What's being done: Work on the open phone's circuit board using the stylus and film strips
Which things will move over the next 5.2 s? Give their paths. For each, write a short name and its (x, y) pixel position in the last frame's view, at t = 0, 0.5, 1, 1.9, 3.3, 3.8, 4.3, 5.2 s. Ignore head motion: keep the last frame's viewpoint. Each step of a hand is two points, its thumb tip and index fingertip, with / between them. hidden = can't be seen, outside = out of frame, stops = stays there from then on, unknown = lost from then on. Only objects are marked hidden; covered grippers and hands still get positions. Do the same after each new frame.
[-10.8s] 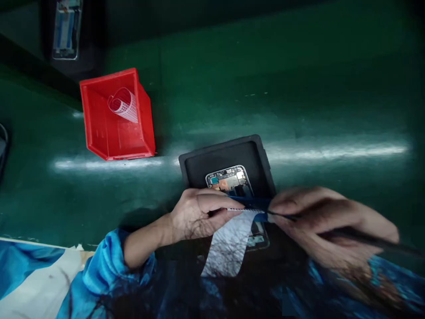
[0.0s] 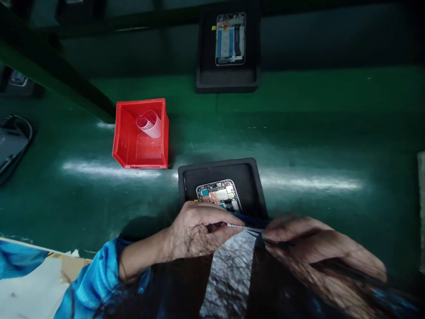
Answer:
black stylus-like tweezers: (325, 264) (323, 262) (320, 260) (279, 188) (271, 211) (278, 197) (308, 203) (349, 276)
blue film strip: (254, 222) (255, 223) (254, 222) (254, 229) (252, 228) (255, 229) (261, 233) (268, 228)
left hand: (240, 231)/(245, 228) (239, 231)/(244, 227) (240, 233)/(244, 227) (233, 235)/(243, 235) (233, 235)/(243, 235) (233, 235)/(244, 234) (235, 232)/(243, 231) (236, 245)/(250, 237)

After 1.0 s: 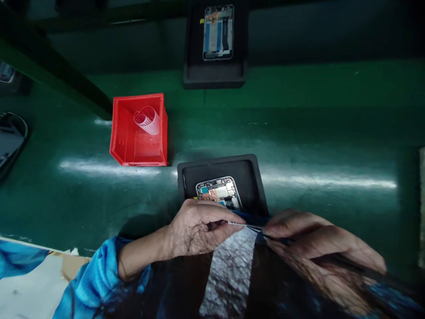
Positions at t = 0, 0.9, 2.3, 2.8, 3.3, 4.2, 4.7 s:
black stylus-like tweezers: (322, 258) (280, 185) (271, 208) (279, 194) (311, 200) (352, 273) (354, 281)
white film strip: (230, 270) (227, 266) (227, 266) (227, 266) (224, 270) (230, 278) (226, 282)
blue film strip: (254, 220) (254, 226) (252, 226) (255, 227) (262, 231) (268, 225) (266, 226)
left hand: (239, 231)/(244, 225) (233, 232)/(243, 232) (233, 233)/(242, 233) (233, 232)/(244, 232) (235, 229)/(243, 229) (236, 243)/(250, 235) (237, 247)/(252, 241)
right hand: (331, 268)/(294, 260) (240, 181)/(251, 187) (236, 192)/(239, 203) (238, 186)/(246, 195) (258, 190)/(273, 200) (296, 259)/(302, 267) (346, 294)/(312, 271)

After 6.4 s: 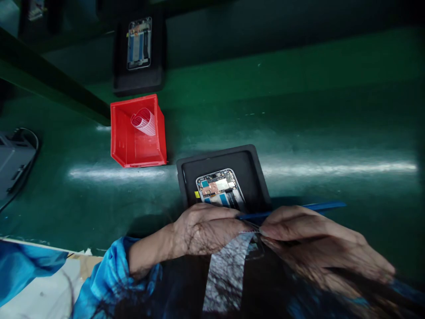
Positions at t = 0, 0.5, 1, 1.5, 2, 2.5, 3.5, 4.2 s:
black stylus-like tweezers: (329, 267) (329, 265) (329, 264) (330, 269) (331, 272) (338, 220) (297, 192) (298, 194)
blue film strip: (272, 214) (272, 213) (272, 212) (272, 211) (274, 211) (260, 215) stops
left hand: (230, 245)/(242, 230) (228, 245)/(242, 228) (230, 245)/(243, 227) (230, 244)/(243, 233) (233, 239)/(245, 235) (237, 233)/(251, 229) stops
right hand: (278, 243)/(290, 265) (288, 253)/(296, 266) (283, 247)/(295, 264) (281, 247)/(289, 265) (277, 253)/(287, 267) (273, 209)/(304, 226) (248, 186)/(264, 196) (250, 187)/(266, 200)

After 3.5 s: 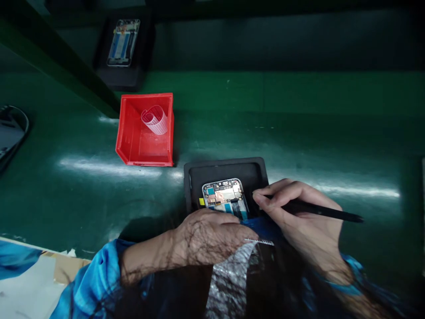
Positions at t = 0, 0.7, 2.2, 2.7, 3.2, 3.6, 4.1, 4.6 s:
black stylus-like tweezers: (311, 209) (313, 212) hidden (338, 93) (354, 130) (364, 187) outside outside
white film strip: (230, 278) (231, 279) (227, 215) (223, 221) (220, 225) (218, 229) (224, 243) (232, 248)
blue film strip: (269, 230) (269, 230) (292, 199) (286, 196) (282, 194) (279, 193) (327, 168) (346, 250)
black tray with open phone: (226, 199) (226, 199) (226, 199) (265, 95) (255, 26) stops
left hand: (242, 246)/(255, 241) (242, 244)/(256, 240) (213, 224)/(219, 221) unknown

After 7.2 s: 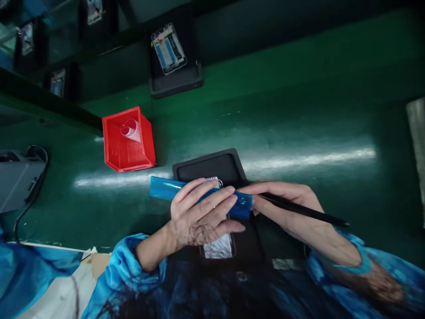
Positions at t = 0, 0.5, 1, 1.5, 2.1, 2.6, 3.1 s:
black stylus-like tweezers: (299, 208) (291, 215) (295, 211) (279, 219) (279, 218) (273, 221) (283, 230)
blue film strip: (201, 197) (211, 209) (220, 207) (217, 205) (207, 205) (206, 208) (205, 210)
left hand: (236, 226)/(238, 200) (230, 215)/(236, 197) (233, 219)/(234, 194) (227, 210)/(226, 199) (220, 210)/(229, 194) (221, 211)/(229, 200) (220, 215)/(228, 206)
right hand: (249, 199)/(239, 194) (245, 204)/(236, 203) (246, 197)/(242, 200) (249, 207)/(246, 204) (242, 202)/(242, 203) (239, 209)/(241, 203) (236, 213)/(235, 206)

